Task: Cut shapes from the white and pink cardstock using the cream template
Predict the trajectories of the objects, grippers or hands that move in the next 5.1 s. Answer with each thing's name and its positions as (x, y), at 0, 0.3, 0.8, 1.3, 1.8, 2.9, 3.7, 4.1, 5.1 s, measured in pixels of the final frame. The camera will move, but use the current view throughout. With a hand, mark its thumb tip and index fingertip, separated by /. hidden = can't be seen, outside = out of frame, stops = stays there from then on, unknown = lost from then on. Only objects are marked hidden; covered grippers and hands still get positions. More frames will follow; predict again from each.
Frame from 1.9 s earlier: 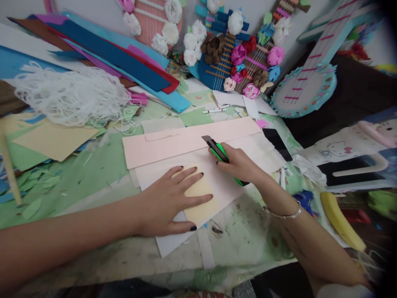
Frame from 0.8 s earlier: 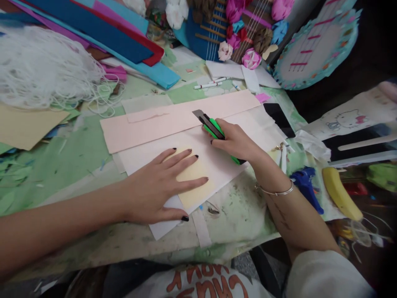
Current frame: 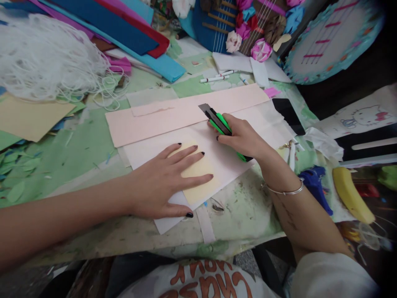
green and black utility knife: (224, 130) (224, 130) (230, 128) (248, 125) (242, 131) (246, 145) (245, 149) (244, 149) (242, 152)
left hand: (189, 208)/(212, 178) (189, 210)/(212, 178) (190, 210)/(212, 178) (191, 214)/(213, 178) (191, 214)/(212, 179) (192, 213)/(206, 163) (190, 212)/(206, 162) unknown
right hand: (221, 138)/(215, 129) (221, 138)/(215, 129) (219, 130)/(219, 126) (241, 126)/(245, 92) (236, 132)/(250, 82) (210, 136)/(206, 127) (208, 140)/(202, 135) (207, 140)/(202, 136) (206, 141)/(200, 138)

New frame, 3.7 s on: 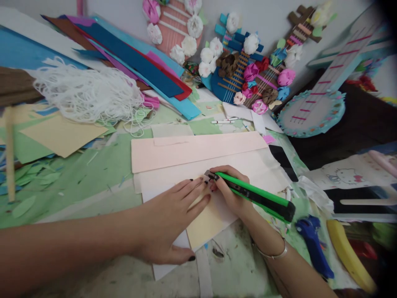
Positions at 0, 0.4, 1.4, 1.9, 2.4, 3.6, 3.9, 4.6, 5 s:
green and black utility knife: (249, 193) (249, 193) (247, 196) (246, 197) (248, 198) (250, 201) (251, 198) (243, 211) (243, 212)
right hand: (216, 178)/(212, 173) (216, 178)/(211, 173) (215, 179)/(209, 174) (214, 180)/(209, 176) (215, 181)/(209, 177) (217, 182)/(210, 178) (217, 181)/(212, 175) (218, 191)/(212, 177) (218, 192)/(211, 179)

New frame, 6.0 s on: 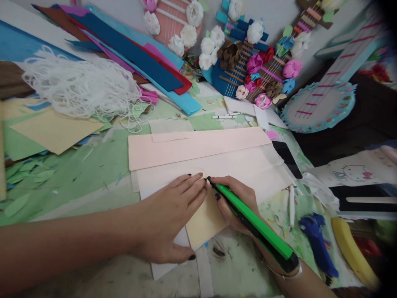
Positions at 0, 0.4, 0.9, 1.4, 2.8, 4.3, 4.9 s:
green and black utility knife: (250, 222) (250, 225) (251, 229) (254, 237) (253, 241) (258, 248) (260, 250)
right hand: (222, 196)/(213, 183) (223, 199)/(214, 186) (225, 203)/(214, 190) (227, 210)/(217, 195) (228, 210)/(217, 197) (229, 215)/(220, 203) (231, 215)/(221, 204)

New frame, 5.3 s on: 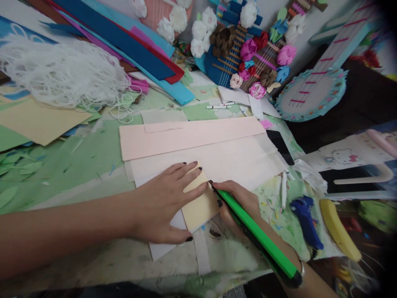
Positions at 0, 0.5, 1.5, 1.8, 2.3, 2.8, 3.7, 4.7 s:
green and black utility knife: (252, 229) (253, 232) (258, 240) (260, 242) (261, 244) (262, 249) (264, 256) (264, 261)
left hand: (189, 235)/(207, 186) (188, 233)/(207, 185) (188, 233)/(209, 189) (187, 233)/(209, 189) (187, 231)/(208, 189) (187, 232)/(210, 191) (186, 232)/(211, 196) (187, 230)/(210, 195)
right hand: (227, 200)/(216, 189) (228, 203)/(217, 191) (228, 207)/(218, 195) (228, 210)/(218, 196) (229, 213)/(219, 199) (230, 215)/(220, 201) (234, 221)/(223, 205) (236, 229)/(226, 213)

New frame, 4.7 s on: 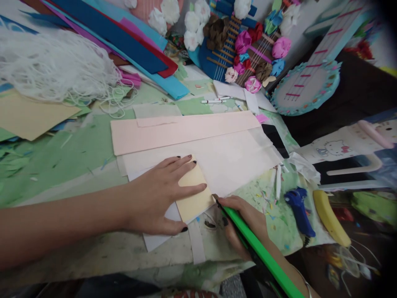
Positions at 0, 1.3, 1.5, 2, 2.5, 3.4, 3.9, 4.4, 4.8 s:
green and black utility knife: (256, 248) (256, 252) (256, 253) (256, 252) (270, 250) (207, 138) (204, 138) stops
left hand: (182, 222)/(205, 188) (181, 222)/(205, 188) (181, 221)/(205, 188) (181, 221)/(205, 188) (181, 223)/(205, 188) (186, 241)/(205, 185) (187, 239)/(204, 184) unknown
right hand: (230, 219)/(220, 204) (234, 227)/(224, 211) (235, 229)/(224, 213) (235, 229)/(224, 214) (241, 227)/(232, 209) (187, 155)/(185, 140) (186, 153)/(182, 144) (186, 155)/(182, 145) (184, 156)/(181, 147)

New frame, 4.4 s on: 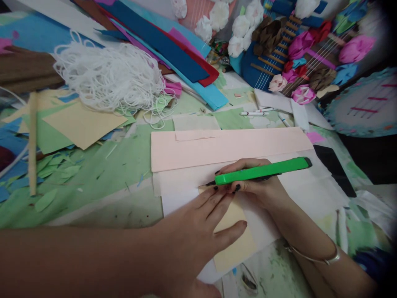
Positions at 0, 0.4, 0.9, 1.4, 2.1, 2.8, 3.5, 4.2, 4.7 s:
green and black utility knife: (259, 172) (260, 173) (262, 173) (264, 173) (270, 172) (268, 174) (269, 176) (271, 175) (273, 172)
right hand: (232, 188)/(226, 172) (229, 190)/(225, 175) (230, 189)/(226, 174) (232, 188)/(229, 175) (239, 187)/(236, 173) (238, 189)/(234, 175) (238, 190)/(234, 176) (241, 190)/(237, 176) (243, 187)/(239, 174)

